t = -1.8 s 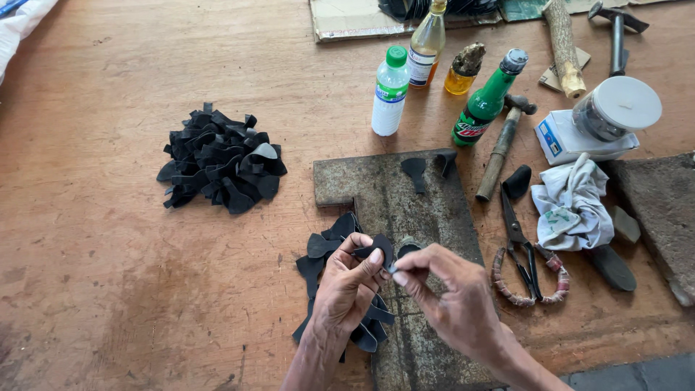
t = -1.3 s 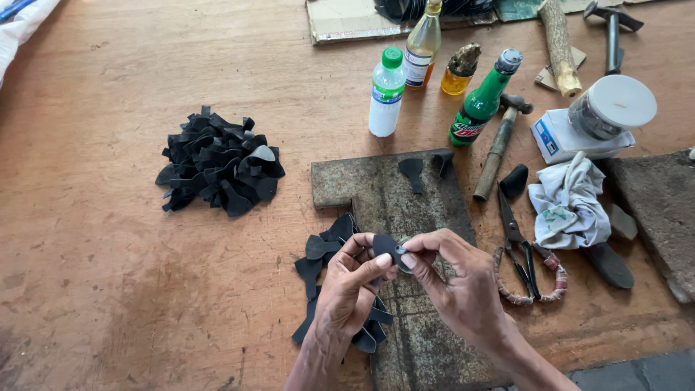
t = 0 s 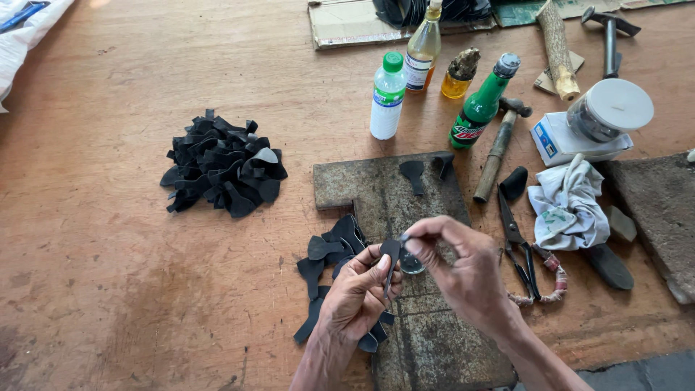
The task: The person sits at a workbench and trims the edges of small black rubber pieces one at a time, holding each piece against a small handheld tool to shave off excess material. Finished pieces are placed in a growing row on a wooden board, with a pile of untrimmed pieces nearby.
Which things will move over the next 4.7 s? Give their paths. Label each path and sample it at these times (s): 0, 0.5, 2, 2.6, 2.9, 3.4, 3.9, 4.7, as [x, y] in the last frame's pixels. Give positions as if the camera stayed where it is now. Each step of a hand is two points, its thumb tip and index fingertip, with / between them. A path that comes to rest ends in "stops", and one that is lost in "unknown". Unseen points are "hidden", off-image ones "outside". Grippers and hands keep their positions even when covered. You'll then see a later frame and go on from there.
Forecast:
small gray handheld tool: [405, 238] [393, 259] [397, 267] [395, 307] [426, 271] [409, 258] [421, 265] [424, 263]
black paddle-shaped rubber piece: [390, 256] [384, 250] [381, 248] [376, 231] [383, 180] [384, 173] stops
black paddle-shaped rubber piece: hidden hidden hidden hidden hidden hidden [354, 259] [376, 265]
left hand: [386, 257]/[390, 251] [381, 249]/[384, 246] [376, 252]/[374, 243] [369, 237]/[366, 222] [379, 182]/[376, 169] [365, 188]/[361, 188] [368, 259]/[366, 244] [371, 274]/[370, 254]
right hand: [410, 245]/[410, 239] [399, 267]/[400, 257] [403, 275]/[403, 268] [404, 313]/[400, 304] [432, 281]/[427, 266] [420, 271]/[413, 260] [432, 265]/[423, 262] [430, 270]/[424, 261]

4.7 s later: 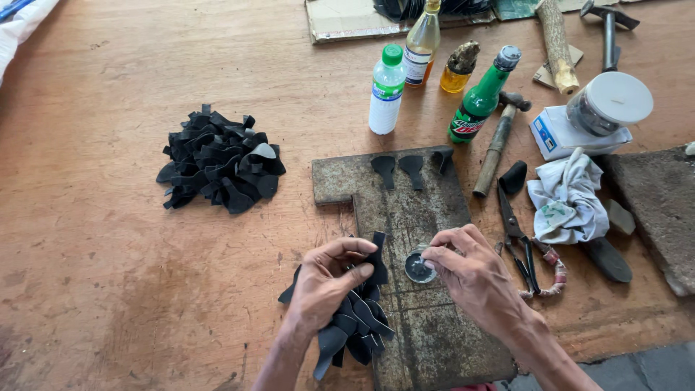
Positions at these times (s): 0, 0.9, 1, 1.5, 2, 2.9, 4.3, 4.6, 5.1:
small gray handheld tool: [424, 258] [415, 247] [419, 236] [410, 261] [408, 262] [410, 262] [411, 250] [400, 274] [408, 259]
black paddle-shaped rubber piece: [376, 261] [402, 267] [403, 268] [398, 266] [397, 266] [395, 256] [395, 258] [389, 247] [392, 239]
left hand: [370, 270]/[370, 250] [392, 263]/[395, 247] [394, 264]/[397, 247] [388, 261]/[391, 244] [388, 261]/[390, 244] [384, 255]/[376, 245] [391, 255]/[380, 225] [383, 245]/[374, 223] [385, 245]/[379, 225]
right hand: [430, 265]/[424, 256] [421, 258]/[420, 246] [426, 248]/[427, 238] [415, 273]/[412, 262] [418, 276]/[413, 263] [418, 278]/[417, 267] [419, 263]/[418, 252] [408, 283]/[409, 274] [412, 267]/[415, 257]

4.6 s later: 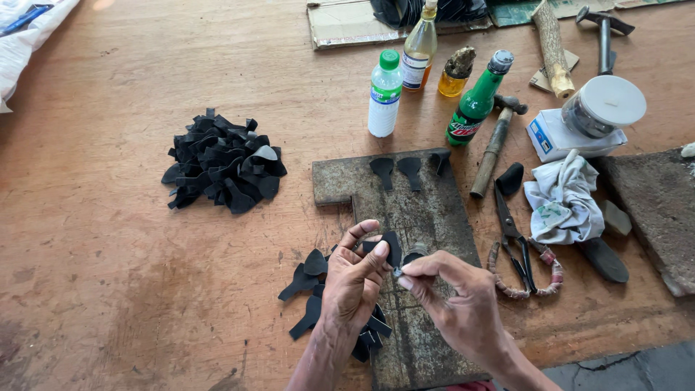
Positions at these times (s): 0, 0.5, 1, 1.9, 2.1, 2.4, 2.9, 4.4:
small gray handheld tool: [397, 273] [405, 258] [412, 239] [411, 249] [406, 259] [406, 255] [407, 275] [422, 271]
black paddle-shaped rubber piece: [388, 248] [390, 240] [396, 256] [396, 251] [394, 249] [395, 249] [391, 246] [355, 169]
left hand: [381, 245]/[373, 223] [384, 245]/[378, 225] [387, 253]/[391, 244] [387, 249]/[391, 239] [386, 248]/[389, 238] [386, 248]/[387, 238] [384, 245]/[384, 235] [348, 187]/[351, 187]
right hand: [406, 282]/[407, 273] [410, 266]/[413, 256] [418, 252]/[420, 241] [417, 259]/[419, 250] [410, 267]/[411, 258] [412, 266]/[414, 254] [412, 282]/[412, 279] [430, 281]/[428, 267]

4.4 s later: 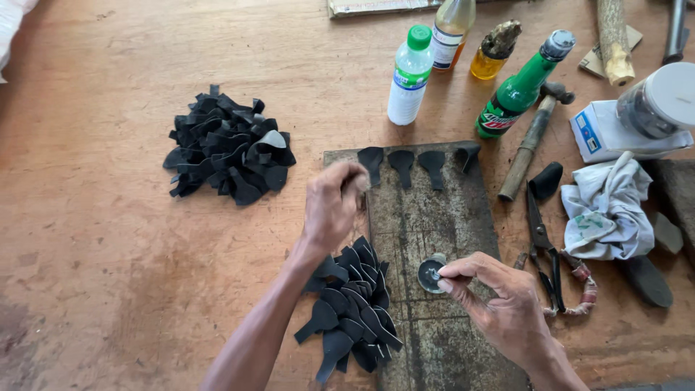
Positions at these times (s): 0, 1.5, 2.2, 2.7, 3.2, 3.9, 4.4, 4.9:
small gray handheld tool: [437, 276] [420, 243] [418, 236] [422, 239] [412, 251] [408, 269] [407, 273] [407, 275]
black paddle-shaped rubber piece: [330, 268] [403, 267] [408, 272] [405, 274] [403, 271] [400, 271] [395, 260] [392, 253]
left hand: [361, 178]/[365, 179] [393, 271]/[396, 250] [397, 277]/[401, 251] [396, 277]/[398, 250] [393, 274]/[396, 248] [389, 272]/[391, 248] [387, 263]/[387, 239] [383, 257]/[380, 234]
right hand: [444, 287]/[443, 273] [427, 255]/[426, 241] [429, 250]/[432, 239] [429, 250]/[431, 240] [420, 264]/[422, 252] [419, 284]/[417, 273] [413, 285]/[414, 277] [413, 281]/[415, 277]

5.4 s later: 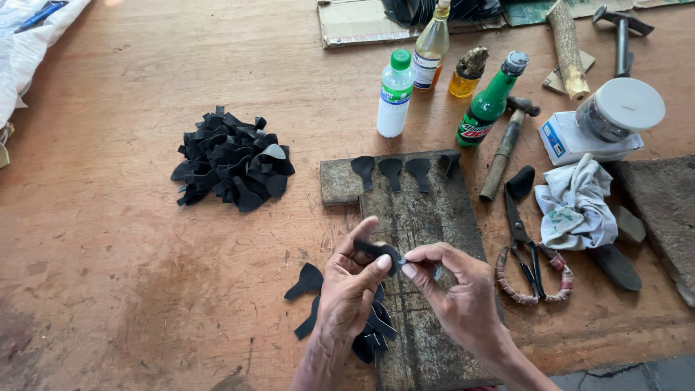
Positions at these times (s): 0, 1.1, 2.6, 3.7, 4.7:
small gray handheld tool: [402, 261] [405, 257] [410, 252] [410, 249] [401, 258]
black paddle-shaped rubber piece: [381, 254] [384, 262] [390, 269] [389, 260] [391, 255]
left hand: [385, 260]/[372, 226] [385, 260]/[383, 245] [389, 264]/[392, 256] [383, 262]/[373, 253] [388, 270]/[384, 245]
right hand: [409, 270]/[411, 263] [413, 266]/[413, 257] [415, 262]/[416, 252] [415, 260]/[418, 250] [408, 271]/[408, 262]

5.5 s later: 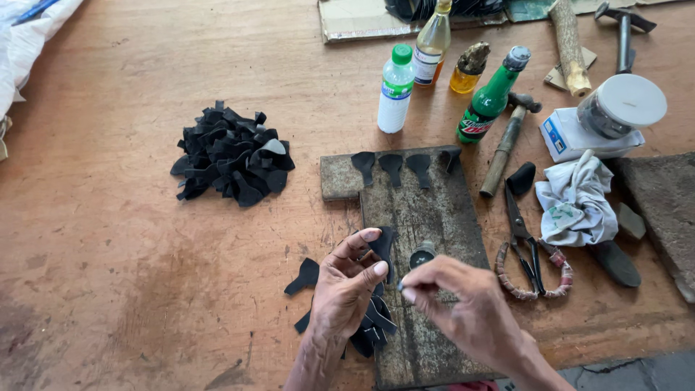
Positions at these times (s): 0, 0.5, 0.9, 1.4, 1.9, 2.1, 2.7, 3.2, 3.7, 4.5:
small gray handheld tool: [401, 286] [399, 242] [396, 255] [411, 234] [420, 265] [424, 271] [421, 271] [422, 261] [420, 263] [425, 261]
black paddle-shaped rubber piece: [383, 247] [390, 259] [387, 255] [393, 251] [356, 213] [341, 179] [335, 165] stops
black paddle-shaped rubber piece: hidden hidden hidden hidden hidden hidden hidden hidden [337, 263] [346, 241]
left hand: [382, 265]/[375, 234] [386, 274]/[386, 244] [381, 270]/[382, 241] [385, 274]/[386, 244] [356, 226]/[353, 211] [340, 186]/[340, 172] [348, 186]/[345, 158] [361, 250]/[362, 242] [351, 268]/[343, 243] [344, 252]/[337, 238]
right hand: [405, 292]/[404, 285] [406, 252]/[406, 240] [405, 264]/[402, 255] [420, 247]/[421, 235] [426, 279]/[421, 262] [429, 285]/[421, 267] [428, 281]/[422, 266] [428, 265]/[424, 257] [425, 262]/[421, 258] [431, 266]/[426, 259]

